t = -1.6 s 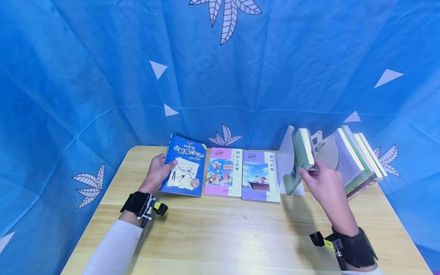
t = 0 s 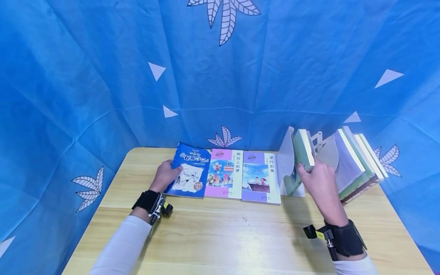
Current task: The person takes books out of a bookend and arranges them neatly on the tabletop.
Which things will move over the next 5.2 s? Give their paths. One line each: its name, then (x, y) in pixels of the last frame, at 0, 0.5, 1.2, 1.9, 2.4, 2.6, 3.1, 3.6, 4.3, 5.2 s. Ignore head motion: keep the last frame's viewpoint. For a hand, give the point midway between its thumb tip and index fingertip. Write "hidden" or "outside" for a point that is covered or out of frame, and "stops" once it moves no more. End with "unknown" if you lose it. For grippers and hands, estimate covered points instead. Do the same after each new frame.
pale green paperback with colorful illustration: (300, 159) (301, 160) (300, 159) (301, 160) (304, 163) (305, 165) (305, 170) (307, 175) (312, 188) (301, 199)
left hand: (172, 164) (173, 167) (173, 170) (177, 162) (202, 155) (210, 155) (225, 160) (244, 172) (276, 200) (294, 229)
right hand: (301, 167) (301, 167) (300, 167) (301, 169) (305, 171) (308, 175) (310, 175) (313, 182) (315, 197) (303, 209)

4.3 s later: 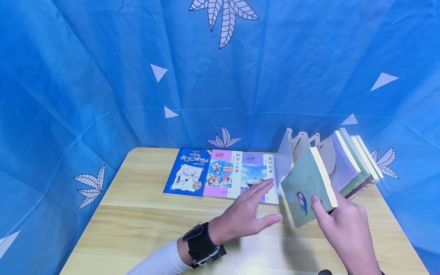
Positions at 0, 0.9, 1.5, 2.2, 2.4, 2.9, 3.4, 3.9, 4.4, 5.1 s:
pale green paperback with colorful illustration: (308, 187) (297, 198) (292, 198) (287, 196) (286, 195) (278, 193) (268, 192) (251, 190) (235, 188) (206, 174)
left hand: (273, 199) (291, 228) (285, 220) (271, 215) (268, 213) (256, 208) (248, 205) (233, 198) (218, 190) (190, 176)
right hand: (311, 196) (300, 207) (290, 212) (280, 211) (275, 211) (264, 211) (261, 205) (261, 203) (265, 201) (276, 199)

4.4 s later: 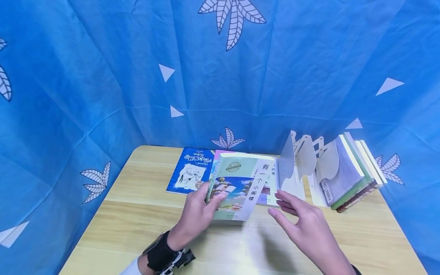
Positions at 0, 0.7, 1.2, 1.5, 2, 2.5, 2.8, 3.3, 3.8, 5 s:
pale green paperback with colorful illustration: (239, 188) (210, 173) (186, 166) (177, 163) (169, 161) (161, 157) (157, 156) (154, 159) (152, 162) (157, 164)
left hand: (221, 189) (194, 175) (173, 167) (164, 164) (155, 159) (148, 155) (143, 152) (138, 152) (135, 153) (144, 158)
right hand: (268, 201) (279, 200) (286, 200) (296, 198) (311, 195) (325, 194) (331, 194) (340, 191) (346, 188) (345, 183)

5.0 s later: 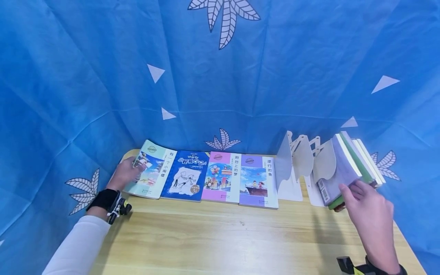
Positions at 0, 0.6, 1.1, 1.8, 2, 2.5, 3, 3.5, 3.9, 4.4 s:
lavender book with red deer cover: (340, 171) (339, 171) (337, 172) (337, 172) (337, 172) (337, 177) (340, 185) (343, 190) (346, 194) (347, 203)
left hand: (136, 162) (135, 168) (136, 171) (137, 166) (139, 165) (147, 159) (155, 158) (165, 159) (174, 161) (184, 168)
right hand: (344, 184) (341, 187) (340, 181) (343, 181) (342, 182) (346, 189) (349, 195) (353, 200) (356, 206) (360, 218)

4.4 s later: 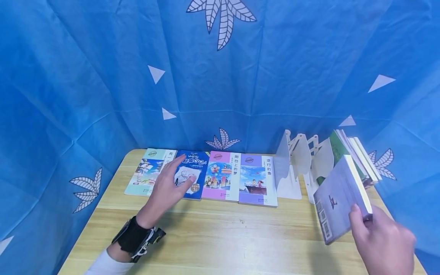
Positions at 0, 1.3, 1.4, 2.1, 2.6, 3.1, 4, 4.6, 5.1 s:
lavender book with red deer cover: (342, 199) (314, 209) (312, 209) (295, 206) (280, 202) (263, 197) (243, 192) (238, 190) (236, 190)
left hand: (184, 166) (213, 192) (214, 194) (225, 203) (231, 209) (236, 214) (239, 217) (226, 210) (216, 204)
right hand: (356, 213) (326, 216) (323, 216) (306, 215) (289, 208) (272, 203) (243, 200) (232, 202) (228, 203)

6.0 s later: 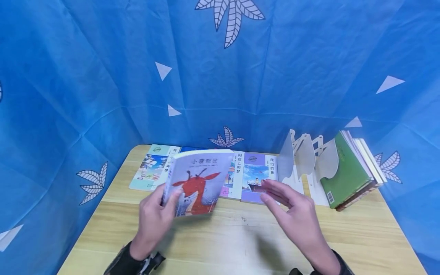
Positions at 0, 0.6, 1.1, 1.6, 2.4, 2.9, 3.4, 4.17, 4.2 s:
lavender book with red deer cover: (197, 183) (155, 189) (143, 198) (136, 206) (129, 214) (127, 218) (126, 222) stops
left hand: (173, 188) (132, 184) (120, 191) (112, 197) (107, 206) (106, 208) (106, 212) (106, 217) (105, 217)
right hand: (258, 190) (306, 183) (334, 182) (347, 181) (363, 185) (355, 183) (347, 188) (351, 189) (351, 189)

